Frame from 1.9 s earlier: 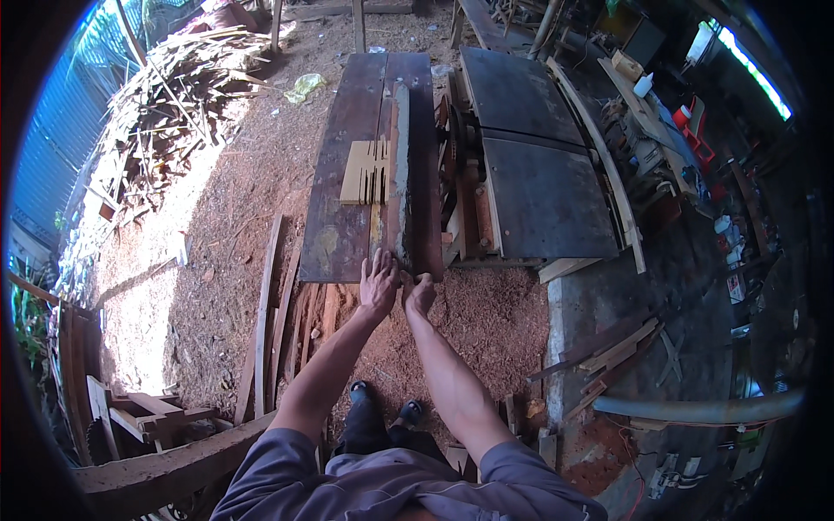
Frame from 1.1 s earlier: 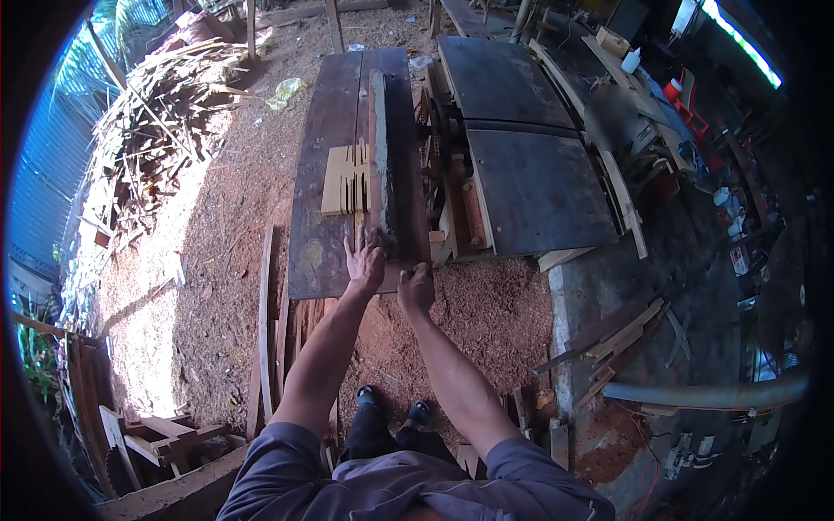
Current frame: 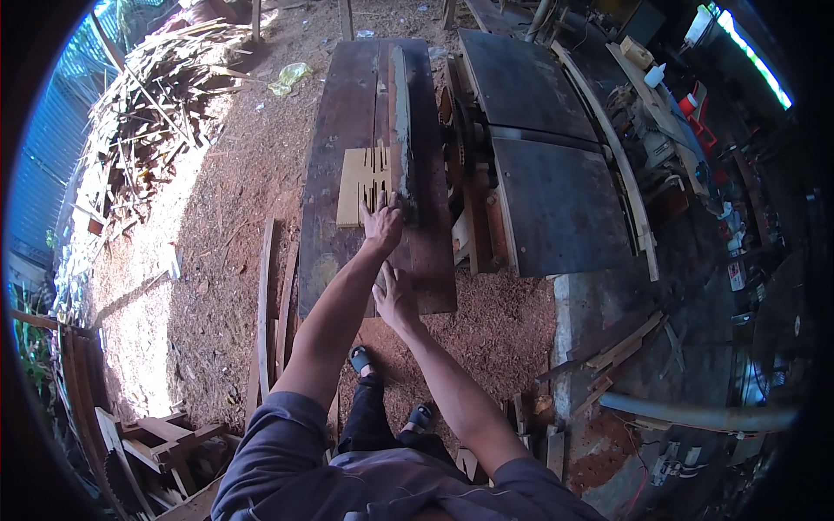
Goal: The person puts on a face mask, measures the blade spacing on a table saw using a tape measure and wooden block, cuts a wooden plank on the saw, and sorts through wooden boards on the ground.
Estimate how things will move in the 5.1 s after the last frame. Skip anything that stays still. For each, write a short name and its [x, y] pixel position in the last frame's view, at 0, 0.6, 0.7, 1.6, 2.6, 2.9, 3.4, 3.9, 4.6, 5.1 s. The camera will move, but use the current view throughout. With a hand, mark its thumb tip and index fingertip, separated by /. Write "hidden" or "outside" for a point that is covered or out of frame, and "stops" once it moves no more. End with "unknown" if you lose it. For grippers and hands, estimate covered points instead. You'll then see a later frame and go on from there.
long wooden plank with bark edge: [399, 120] [402, 102] [399, 101] [399, 88] [400, 83] [399, 79] [392, 67] [387, 66] [360, 70] [316, 146]
left hand: [394, 223]/[401, 202] [402, 204]/[403, 193] [401, 200]/[402, 189] [401, 179]/[403, 163] [405, 169]/[403, 158] [406, 163]/[405, 147] [383, 134]/[385, 124] [379, 133]/[365, 113] [331, 123]/[339, 127] [283, 247]/[293, 243]
right hand: [380, 284]/[390, 262] [372, 256]/[382, 239] [368, 258]/[379, 236] [367, 259]/[384, 228] [367, 258]/[383, 231] [369, 258]/[384, 237] [373, 260]/[385, 243] [373, 260]/[386, 244] [375, 261]/[387, 245] [377, 258]/[387, 254]

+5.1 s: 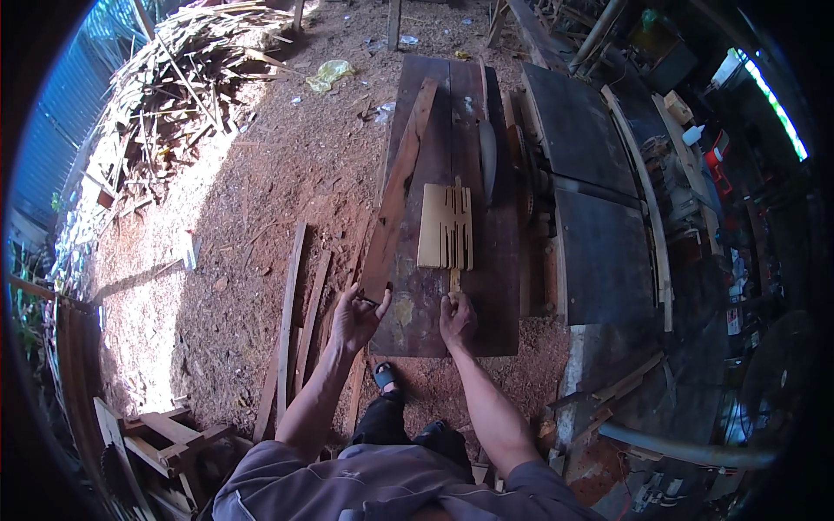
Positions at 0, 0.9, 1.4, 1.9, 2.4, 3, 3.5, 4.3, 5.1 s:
long wooden plank with bark edge: [397, 182] [460, 322] [486, 360] [500, 370] [498, 366] [495, 359] [491, 353] [487, 347] [476, 343]
slotted tan wooden featherboard: [446, 227] [446, 227] [446, 227] [446, 227] [446, 227] [445, 255] [447, 252] [450, 246] [449, 229]
left hand: [354, 286]/[364, 282] [425, 380]/[428, 372] [478, 372]/[499, 371] [469, 347]/[464, 331] [464, 368]/[463, 356] [462, 294]/[434, 263] unknown
right hand: [441, 299]/[449, 295] [475, 396]/[467, 399] [535, 472]/[536, 449] [501, 498]/[502, 488] [514, 476]/[499, 482] [508, 467]/[496, 475] [503, 464]/[493, 469] [500, 464]/[490, 470] [478, 443]/[471, 446]

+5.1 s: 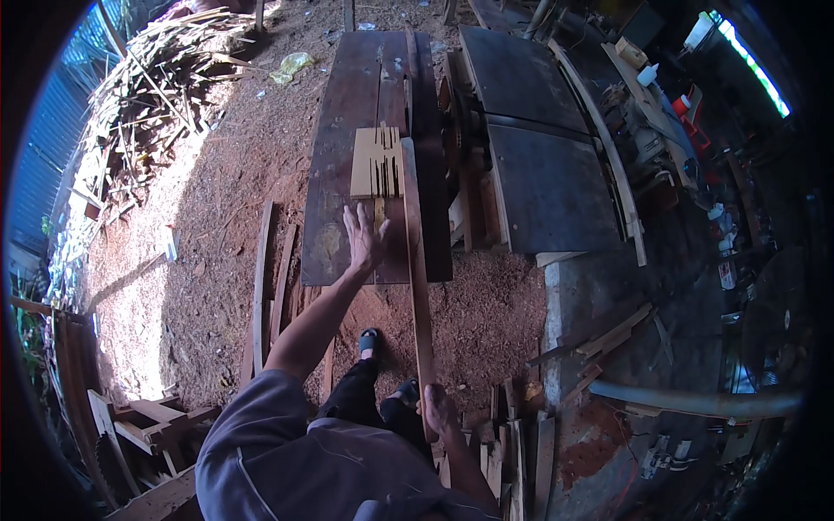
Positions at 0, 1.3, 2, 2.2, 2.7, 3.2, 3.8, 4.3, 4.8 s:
long wooden plank with bark edge: [418, 276] [435, 291] [419, 289] [414, 275] [414, 259] [413, 248] [410, 256] [410, 240] [411, 227]
left hand: [393, 227]/[362, 206] [442, 322]/[422, 294] [429, 317]/[406, 287] [424, 300]/[400, 272] [426, 281]/[400, 255] [424, 272]/[399, 244] [422, 280]/[397, 253] [418, 263]/[399, 237] [416, 249]/[400, 224]
right hand: [428, 386]/[425, 392] [433, 418]/[423, 421] [425, 412]/[419, 412] [421, 397]/[414, 402] [421, 379]/[412, 385] [419, 369]/[412, 375] [416, 379]/[408, 386] [418, 362]/[409, 372] [418, 348]/[408, 356]

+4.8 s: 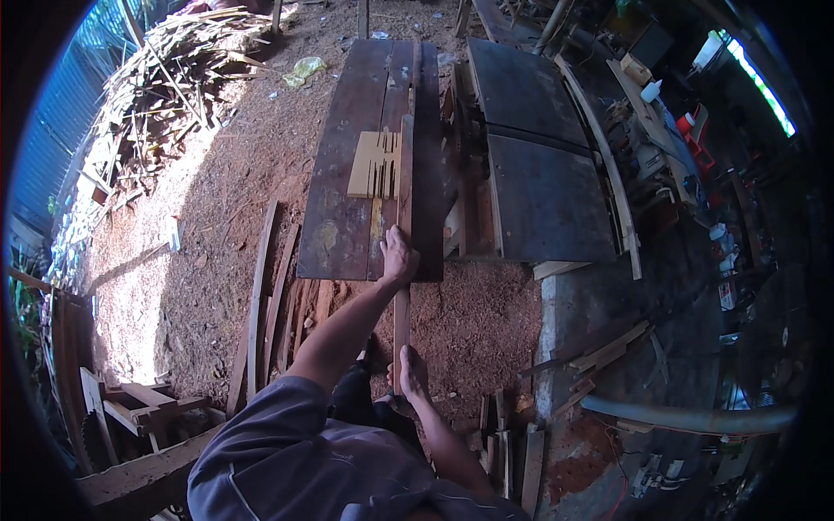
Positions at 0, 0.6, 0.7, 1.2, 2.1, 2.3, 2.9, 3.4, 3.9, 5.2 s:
long wooden plank with bark edge: [405, 229] [405, 215] [400, 212] [405, 204] [406, 178] [410, 171] [408, 152] [408, 136] [406, 122] [437, 333]
left hand: [409, 252]/[395, 227] [410, 236]/[397, 213] [409, 232]/[391, 210] [413, 274]/[392, 244] [412, 237]/[392, 213] [380, 234]/[359, 201] [369, 243]/[351, 199] unknown
right hand: [406, 347]/[396, 355] [407, 331]/[395, 340] [404, 327]/[393, 336] [405, 314]/[395, 317] [392, 289]/[411, 295] [394, 280]/[411, 287] [395, 253]/[412, 263] [396, 230]/[414, 240] [397, 207]/[414, 216] [457, 473]/[472, 467]

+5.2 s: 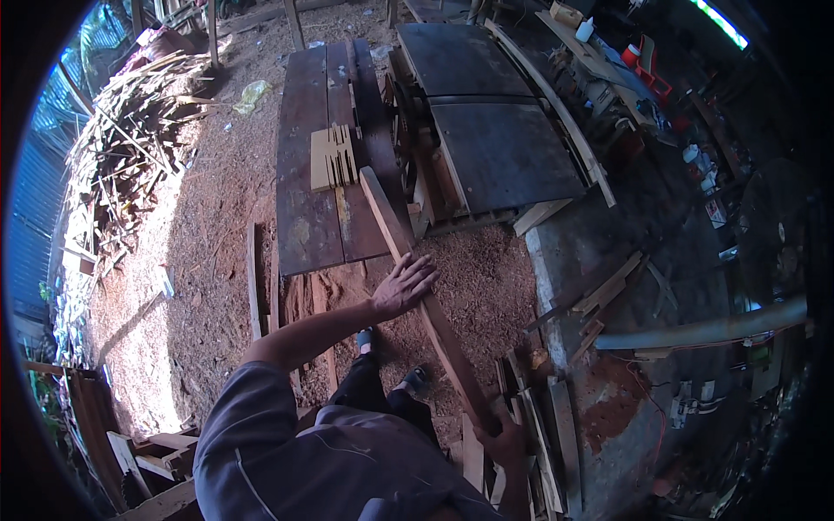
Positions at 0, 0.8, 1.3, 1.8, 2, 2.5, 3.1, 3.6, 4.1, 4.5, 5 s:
long wooden plank with bark edge: [422, 297] [437, 271] [415, 284] [385, 262] [381, 249] [376, 229] [370, 208] [368, 193] [365, 179] [363, 166] [360, 136]
left hand: [420, 297]/[436, 271] [411, 269]/[459, 265] [438, 302]/[422, 290] [397, 281]/[371, 261] [396, 271]/[369, 253] [394, 248]/[365, 233] [394, 282]/[369, 257] [392, 261]/[367, 239] [323, 253]/[287, 242] [333, 266]/[293, 242] [336, 269]/[297, 243]
right hand: [478, 432]/[492, 424] [466, 423]/[500, 409] [444, 423]/[459, 398] [415, 380]/[416, 369] [410, 370]/[413, 357] [404, 349]/[401, 350] [394, 320]/[400, 310] [382, 309]/[400, 307] [379, 289]/[395, 287] [377, 267]/[393, 267] [370, 223]/[388, 226]

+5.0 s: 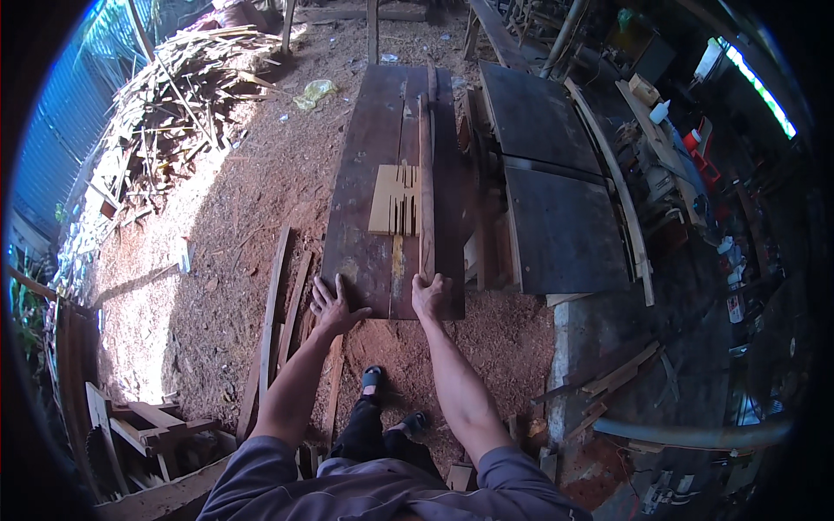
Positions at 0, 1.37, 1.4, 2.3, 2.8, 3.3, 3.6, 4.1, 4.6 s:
long wooden plank with bark edge: [426, 180] [421, 328] [425, 336] [454, 378] [495, 356] [531, 331] [519, 309] [549, 264] [575, 253]
left hand: [370, 314]/[334, 275] [390, 336]/[374, 322] [405, 352]/[394, 341] [447, 390]/[459, 392] [488, 385]/[505, 395] [524, 357]/[520, 355] [505, 330]/[496, 337] [527, 343]/[510, 318] [560, 321]/[551, 301]
right hand: [416, 275]/[433, 282] [422, 461]/[438, 460] [426, 466]/[444, 462] [465, 496]/[485, 490] [475, 494]/[491, 479] [480, 410]/[464, 404] [528, 383]/[521, 385] [674, 273]/[679, 274] [682, 204]/[690, 197]

